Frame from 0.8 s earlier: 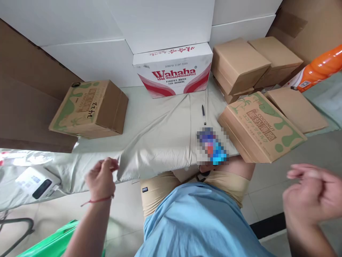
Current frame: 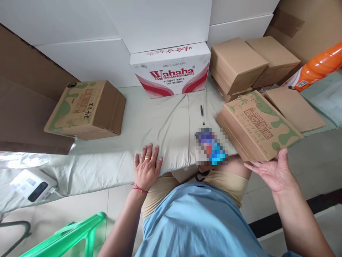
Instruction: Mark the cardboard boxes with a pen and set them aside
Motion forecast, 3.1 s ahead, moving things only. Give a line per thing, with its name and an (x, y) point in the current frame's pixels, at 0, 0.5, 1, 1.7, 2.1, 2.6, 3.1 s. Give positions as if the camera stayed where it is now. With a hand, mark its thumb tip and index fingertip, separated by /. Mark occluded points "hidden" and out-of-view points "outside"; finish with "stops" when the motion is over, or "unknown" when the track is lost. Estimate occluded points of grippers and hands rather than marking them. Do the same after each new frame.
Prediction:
coconut-print cardboard box: (258, 127) (259, 128) (143, 149) (109, 159) (111, 154) (103, 165) (120, 154)
left hand: (160, 157)/(158, 146) (160, 167)/(161, 157) (78, 179)/(109, 154) (72, 197)/(73, 176) (82, 185)/(83, 168) (78, 194)/(81, 183) (96, 181)/(98, 170)
right hand: (283, 146)/(260, 142) (289, 153)/(273, 139) (190, 155)/(182, 141) (218, 132)/(216, 126) (237, 137)/(237, 126) (245, 136)/(248, 128) (207, 153)/(221, 135)

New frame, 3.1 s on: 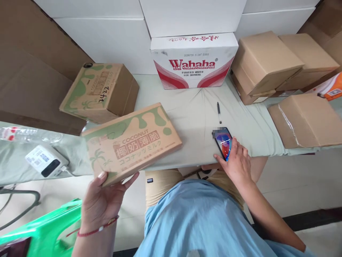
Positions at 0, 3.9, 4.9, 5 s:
black smartphone: (224, 143) (260, 141) stops
coconut-print cardboard box: (132, 143) (198, 152) (197, 147) (196, 147)
left hand: (110, 167)/(111, 157) (162, 183)/(155, 152) (163, 177)/(161, 158) (162, 174)/(160, 157)
right hand: (217, 153)/(234, 136) (234, 147)/(225, 143) (243, 147)/(237, 135) (241, 148)/(236, 134)

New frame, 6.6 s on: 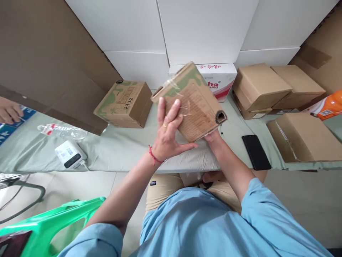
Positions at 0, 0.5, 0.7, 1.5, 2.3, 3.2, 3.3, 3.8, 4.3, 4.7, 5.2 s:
coconut-print cardboard box: (190, 102) (195, 110) (189, 109) (191, 106) stops
pen: (221, 129) (221, 129) (222, 124) (247, 133) (221, 134) (203, 135) (204, 136) (206, 140) (213, 138) (210, 139) (214, 139)
left hand: (196, 148)/(186, 118) (195, 128)/(168, 110) (186, 123)/(168, 119) (186, 128)/(175, 122) (192, 123)/(179, 121) stops

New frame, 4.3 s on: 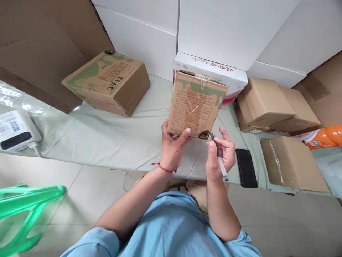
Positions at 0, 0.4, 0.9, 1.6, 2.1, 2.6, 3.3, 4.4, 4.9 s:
black smartphone: (246, 168) (246, 168) (246, 168) (246, 168) (246, 168) (244, 163) (242, 170) (220, 162) (215, 159)
coconut-print cardboard box: (196, 105) (196, 105) (196, 105) (193, 104) (188, 108) (200, 109) stops
pen: (220, 157) (214, 157) (218, 157) (223, 162) (208, 159) stops
left hand: (191, 128)/(175, 120) (191, 129)/(175, 120) (191, 129)/(176, 120) (187, 128)/(173, 120) (182, 131)/(168, 125) (185, 129)/(173, 129) stops
right hand: (210, 143)/(212, 142) (205, 141)/(207, 141) (211, 141)/(211, 142) (216, 149)/(218, 147) (228, 161)/(227, 149) (237, 170)/(253, 171) (232, 176)/(248, 169) (198, 168)/(230, 156) (195, 168)/(227, 155)

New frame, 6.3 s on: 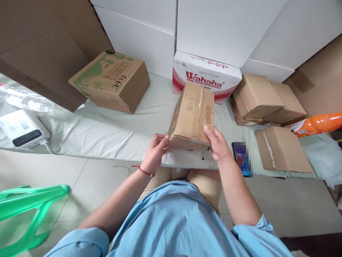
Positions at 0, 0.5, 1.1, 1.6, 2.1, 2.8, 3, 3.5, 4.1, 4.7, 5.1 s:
coconut-print cardboard box: (192, 116) (114, 140) (80, 121) stops
plain brown cardboard box: (258, 96) (258, 96) (258, 96) (258, 96) (258, 96) (255, 95) (260, 101) (210, 122) (173, 131) (164, 131) (174, 139)
right hand: (205, 124)/(199, 121) (154, 162)/(147, 156) (157, 159)/(158, 161) (264, 161)/(266, 159) (272, 140)/(290, 131) (258, 99)/(251, 106) (270, 111)/(253, 112) (234, 140)/(223, 139) (204, 142)/(194, 144) (191, 179)/(196, 145) (221, 150)/(205, 142)

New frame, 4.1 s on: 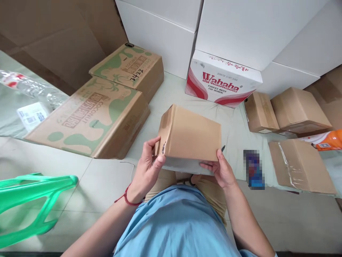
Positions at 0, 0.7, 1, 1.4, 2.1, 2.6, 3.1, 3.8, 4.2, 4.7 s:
pen: (223, 148) (223, 148) (223, 148) (223, 148) (223, 148) (223, 148) (223, 148) (252, 143) (292, 136) (243, 125)
plain brown cardboard box: (189, 136) (185, 138) (193, 146) (205, 159) (192, 150) (193, 146) (203, 153) (206, 154) (209, 152) (206, 150)
right hand: (218, 149)/(206, 149) (210, 192)/(214, 153) (240, 161)/(221, 149) (249, 158)/(231, 152) (222, 178)/(232, 152) (226, 164)/(223, 152) (203, 168)/(201, 171) (228, 155)/(226, 153) (262, 128)/(254, 126) (222, 120)/(218, 124)

